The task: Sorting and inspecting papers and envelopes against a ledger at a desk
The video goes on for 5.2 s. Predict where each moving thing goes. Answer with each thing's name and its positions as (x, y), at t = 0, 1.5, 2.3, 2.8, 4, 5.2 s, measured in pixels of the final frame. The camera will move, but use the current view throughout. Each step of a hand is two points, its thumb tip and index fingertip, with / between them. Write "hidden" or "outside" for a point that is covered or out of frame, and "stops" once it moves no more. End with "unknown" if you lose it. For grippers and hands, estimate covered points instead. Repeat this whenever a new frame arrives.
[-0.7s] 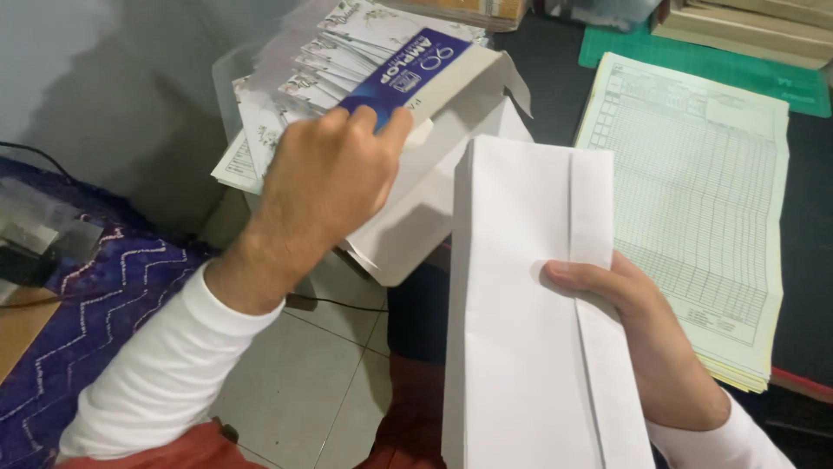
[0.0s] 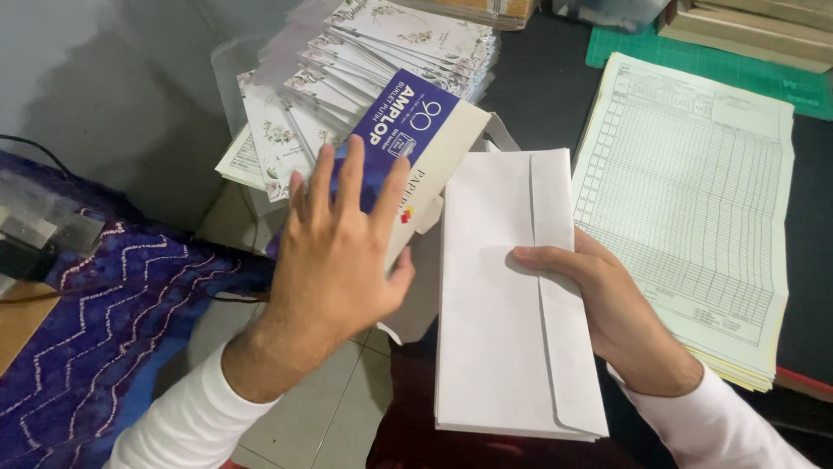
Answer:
blue and cream envelope box: (391, 189) (407, 237) (408, 233) (417, 283) (414, 304) (409, 334)
stack of white envelopes: (514, 293) (516, 269) (516, 260) (544, 298) (511, 293) (470, 335)
left hand: (408, 255)/(400, 164) (403, 374)/(399, 227) (416, 388)/(381, 223) (380, 306)/(371, 246) (381, 308)/(386, 273) (382, 350)/(380, 308)
right hand: (516, 252)/(508, 234) (516, 244)/(517, 215) (517, 241)/(521, 207) (541, 287)/(543, 241) (517, 283)/(511, 233) (466, 347)/(479, 279)

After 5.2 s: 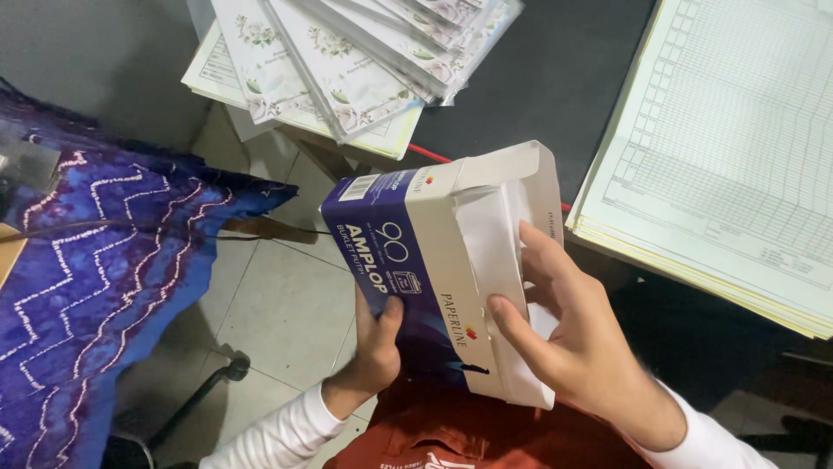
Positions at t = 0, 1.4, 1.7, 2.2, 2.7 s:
blue and cream envelope box: (423, 280) (450, 295) (445, 300) (451, 312) (455, 305)
stack of white envelopes: (498, 287) (519, 307) (524, 311) (522, 321) (429, 305)
left hand: (394, 298)/(389, 251) (412, 312)/(406, 269) (408, 317)/(410, 278) (416, 331)/(415, 283) (365, 288)/(423, 264)
right hand: (495, 301)/(510, 221) (513, 305)/(516, 233) (492, 335)/(525, 229) (502, 364)/(529, 261) (514, 329)/(520, 277)

